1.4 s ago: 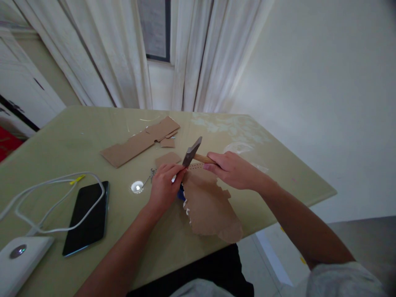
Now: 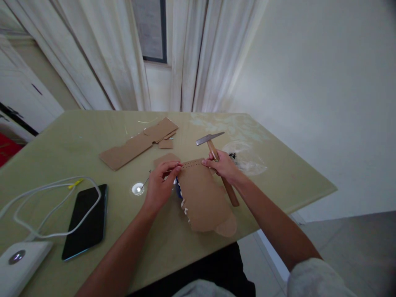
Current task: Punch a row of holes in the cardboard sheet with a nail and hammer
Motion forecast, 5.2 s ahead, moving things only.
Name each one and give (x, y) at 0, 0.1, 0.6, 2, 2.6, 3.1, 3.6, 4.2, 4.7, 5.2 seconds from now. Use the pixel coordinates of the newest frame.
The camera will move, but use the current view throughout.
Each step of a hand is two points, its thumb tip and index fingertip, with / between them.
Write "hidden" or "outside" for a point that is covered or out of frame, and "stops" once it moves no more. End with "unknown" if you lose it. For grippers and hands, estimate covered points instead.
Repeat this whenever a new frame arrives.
wooden-handled hammer: (218, 161) (218, 161) (217, 162) (215, 158) (208, 155) (208, 154) (208, 157) (220, 156) (219, 158) (217, 161)
right hand: (199, 162)/(212, 159) (199, 162)/(211, 159) (202, 163)/(210, 163) (207, 162)/(217, 165) (202, 159)/(216, 164) (200, 159)/(212, 165) (201, 160)/(213, 166) (209, 158)/(220, 163) (201, 161)/(212, 158) (200, 164)/(209, 162)

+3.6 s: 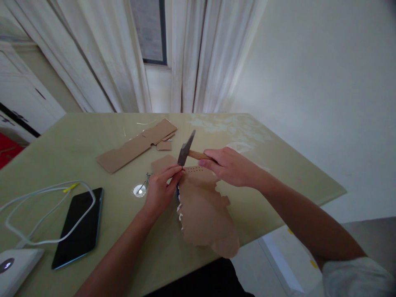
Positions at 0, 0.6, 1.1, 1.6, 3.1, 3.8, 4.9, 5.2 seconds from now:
wooden-handled hammer: (206, 158) (220, 158) (219, 160) (217, 162) (214, 163) (204, 160) (203, 159) (201, 162)
right hand: (199, 162)/(211, 168) (208, 159)/(220, 164) (200, 163)/(211, 159) (199, 166)/(209, 163) (202, 166)/(211, 168) (198, 163)/(210, 169) (196, 163)/(209, 169) (195, 166)/(207, 171)

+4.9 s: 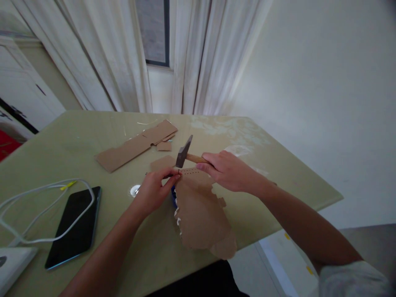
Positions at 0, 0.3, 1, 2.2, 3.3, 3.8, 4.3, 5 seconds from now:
wooden-handled hammer: (202, 161) (201, 164) (203, 163) (201, 166) stops
left hand: (179, 176)/(180, 177) (180, 176)/(181, 178) (183, 181)/(181, 176) stops
right hand: (196, 165)/(208, 172) (194, 168)/(206, 173) (196, 168)/(207, 174) (194, 170)/(204, 176) (195, 171)/(204, 178) (194, 173)/(204, 180) (195, 174)/(203, 180) (197, 173)/(207, 178)

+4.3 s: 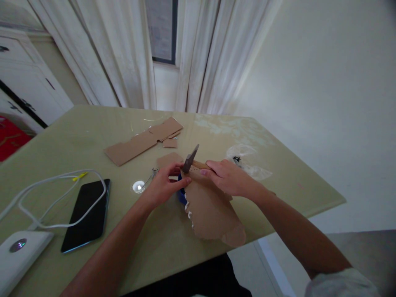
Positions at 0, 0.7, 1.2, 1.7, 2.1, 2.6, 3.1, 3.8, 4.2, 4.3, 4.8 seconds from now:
wooden-handled hammer: (207, 167) (208, 167) (221, 154) (224, 157) (224, 157) (223, 157) (222, 157) (218, 159) stops
small metal nail: hidden hidden hidden hidden (148, 180) (163, 164) (188, 166) stops
left hand: (191, 180)/(188, 170) (191, 179)/(188, 168) (189, 175)/(185, 167) (146, 177)/(142, 181) (146, 179)/(141, 185) (162, 160)/(159, 159) (186, 165)/(183, 166) (186, 167)/(185, 168) (187, 169)/(187, 168) stops
right hand: (201, 171)/(209, 177) (204, 170)/(212, 175) (215, 151)/(218, 159) (218, 153)/(220, 160) (217, 154)/(219, 161) (215, 155)/(218, 161) (214, 155)/(217, 161) (212, 157)/(215, 164) stops

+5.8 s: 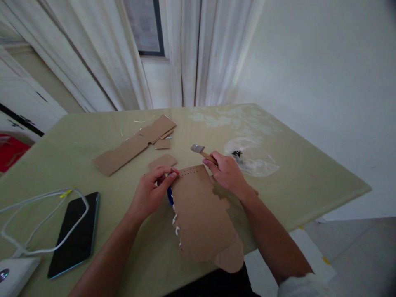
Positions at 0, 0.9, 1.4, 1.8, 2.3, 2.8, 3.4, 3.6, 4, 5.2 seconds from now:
wooden-handled hammer: (213, 160) (213, 158) (206, 161) (203, 162) (204, 161) (204, 162) (203, 166) (208, 162) (207, 164) (203, 171)
large perforated cardboard sheet: (202, 216) (203, 215) (205, 214) (207, 213) stops
left hand: (175, 173)/(177, 176) (179, 176)/(181, 177) (179, 176)/(183, 177) (180, 176)/(183, 177) (179, 177)/(182, 177) (180, 176)/(182, 177) (180, 176)/(183, 177) (181, 176)/(183, 177) (181, 176)/(183, 177) (184, 182)/(181, 172)
right hand: (204, 159)/(210, 165) (206, 158)/(214, 167) (199, 167)/(212, 173) (196, 166)/(212, 172) (197, 168)/(211, 175) (198, 166)/(213, 173) (198, 170)/(213, 175) (197, 167)/(212, 174) (197, 170)/(211, 176) (198, 175)/(209, 180)

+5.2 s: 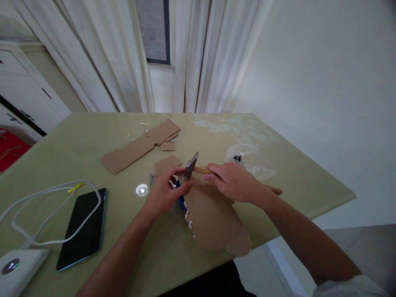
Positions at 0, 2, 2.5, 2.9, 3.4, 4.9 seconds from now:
wooden-handled hammer: (209, 172) (209, 170) (206, 172) (216, 161) (211, 165) (219, 160)
large perforated cardboard sheet: (213, 211) (212, 213) (212, 213) (210, 212) (205, 212) (204, 211)
left hand: (190, 181)/(187, 173) (191, 181)/(187, 172) (191, 181)/(187, 172) (188, 180)/(185, 170) (184, 175)/(182, 169) (171, 164)/(168, 162)
right hand: (205, 176)/(214, 181) (202, 173)/(211, 179) (200, 176)/(208, 180) (210, 161)/(218, 169) (204, 167)/(213, 175) (211, 158)/(218, 167)

